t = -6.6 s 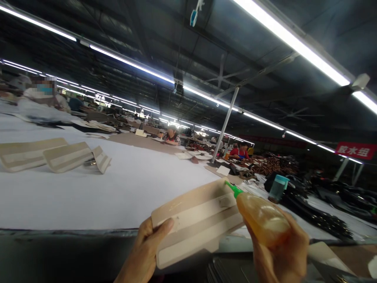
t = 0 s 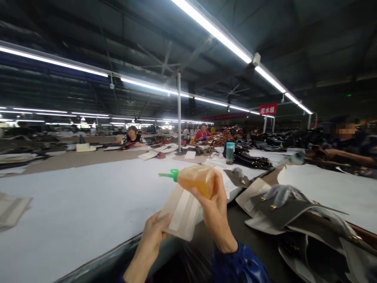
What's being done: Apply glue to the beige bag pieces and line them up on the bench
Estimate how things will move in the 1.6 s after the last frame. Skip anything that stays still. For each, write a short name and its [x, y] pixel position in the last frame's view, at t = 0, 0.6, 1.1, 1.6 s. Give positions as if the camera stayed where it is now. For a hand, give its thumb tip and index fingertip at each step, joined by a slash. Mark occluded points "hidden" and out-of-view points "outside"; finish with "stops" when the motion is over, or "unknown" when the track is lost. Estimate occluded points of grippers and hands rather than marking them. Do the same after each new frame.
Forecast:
glue bottle with green nozzle: [196, 180] [173, 191] [176, 185] [178, 193]
beige striped bag piece: [181, 211] [164, 207] [160, 207] [154, 216]
left hand: [175, 212]/[174, 211] [162, 208]/[158, 199] [158, 199]/[160, 199] [141, 209]/[149, 211]
right hand: [191, 188]/[203, 169] [175, 186]/[171, 186] [179, 180]/[175, 178] [174, 202]/[183, 178]

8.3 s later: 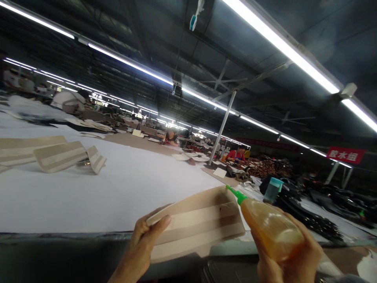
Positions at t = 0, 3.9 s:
glue bottle with green nozzle: [271, 228] [326, 248]
left hand: [173, 214]/[177, 208] [214, 274]/[227, 261]
right hand: [251, 224]/[286, 212] [305, 248]/[361, 243]

